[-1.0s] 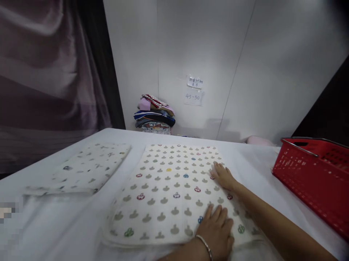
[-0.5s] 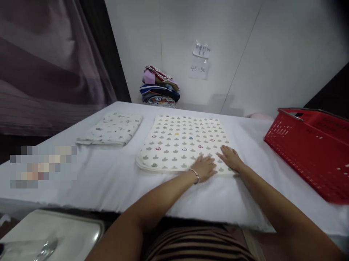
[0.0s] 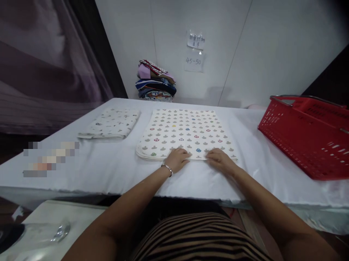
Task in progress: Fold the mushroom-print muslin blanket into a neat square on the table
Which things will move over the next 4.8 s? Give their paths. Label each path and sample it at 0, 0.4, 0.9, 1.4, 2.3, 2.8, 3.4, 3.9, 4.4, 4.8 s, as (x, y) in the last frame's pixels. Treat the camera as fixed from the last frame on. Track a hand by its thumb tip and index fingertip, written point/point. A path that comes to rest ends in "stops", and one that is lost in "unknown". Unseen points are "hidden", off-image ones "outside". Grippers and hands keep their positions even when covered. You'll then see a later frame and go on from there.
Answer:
left hand: (188, 159)/(190, 158) (189, 155)/(191, 156) (193, 157)/(196, 158) (195, 156)/(196, 158) (192, 155)/(194, 157) (195, 157)/(196, 158) (195, 158)/(196, 161) (195, 156)/(195, 158) (195, 157)/(196, 159) (198, 157)/(197, 160)

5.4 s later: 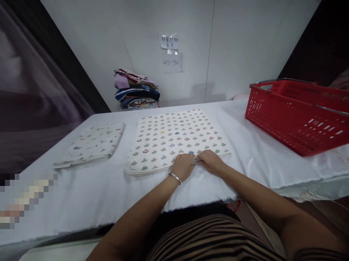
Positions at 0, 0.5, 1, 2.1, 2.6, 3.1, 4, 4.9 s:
left hand: (192, 162)/(194, 160) (190, 160)/(192, 161) (190, 160)/(192, 161) (178, 167)/(181, 166) (151, 174)/(156, 172) (152, 173)/(155, 172) (144, 176)/(145, 178) (130, 170)/(129, 177)
right hand: (200, 160)/(198, 161) (226, 146)/(226, 148) (225, 148)/(228, 150) (204, 164)/(201, 164) (197, 167)/(192, 166) (186, 168)/(182, 169) (159, 174)/(159, 178) (140, 177)/(142, 181)

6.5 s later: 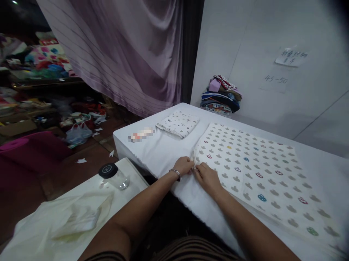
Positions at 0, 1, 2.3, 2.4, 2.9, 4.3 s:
mushroom-print muslin blanket: (250, 163) (249, 159) (243, 156) (244, 156) (251, 159) (253, 162)
left hand: (193, 164)/(191, 166) (189, 162)/(186, 165) (192, 159)/(188, 160) (191, 159)/(187, 158) (198, 165)/(198, 165) (213, 184)/(216, 182)
right hand: (195, 170)/(196, 173) (203, 175)/(203, 179) (324, 237)/(312, 230) (328, 241)/(315, 234) (330, 249)/(315, 235) (253, 206)/(244, 197)

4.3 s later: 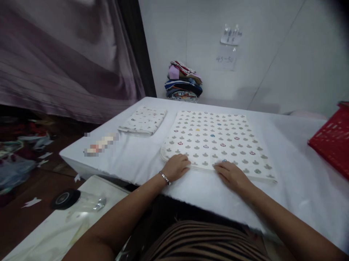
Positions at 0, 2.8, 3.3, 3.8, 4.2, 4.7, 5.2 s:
mushroom-print muslin blanket: (215, 137) (232, 156) (251, 109) (227, 98) (214, 131) (209, 138) (209, 139)
left hand: (188, 168)/(190, 166) (149, 132)/(151, 128) unknown

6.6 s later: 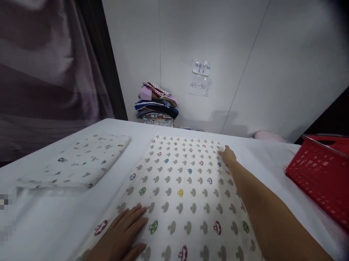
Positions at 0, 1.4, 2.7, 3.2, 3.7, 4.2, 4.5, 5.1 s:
mushroom-print muslin blanket: (184, 180) (186, 201) (185, 199) (185, 198) (184, 198) (185, 202) (185, 201) (185, 199)
left hand: (139, 247)/(151, 219) outside outside outside outside outside outside outside
right hand: (220, 152)/(225, 147) outside outside outside/(225, 258) outside outside outside outside

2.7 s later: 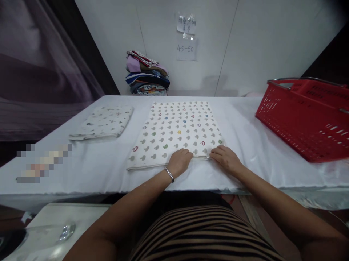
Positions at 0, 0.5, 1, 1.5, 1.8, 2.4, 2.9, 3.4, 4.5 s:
left hand: (190, 157)/(190, 159) (192, 159)/(195, 160) (196, 157)/(195, 160) (194, 157)/(196, 159) (196, 157)/(196, 159) (196, 160)/(197, 153) (197, 158)/(197, 159) (193, 162)/(197, 157) (187, 156)/(188, 161)
right hand: (212, 157)/(209, 157) (207, 153)/(204, 152) (207, 154)/(205, 153) (209, 158)/(204, 152) (206, 160)/(203, 159) (207, 160)/(206, 162) (209, 160)/(208, 162) (209, 158)/(205, 158) (208, 156)/(203, 156)

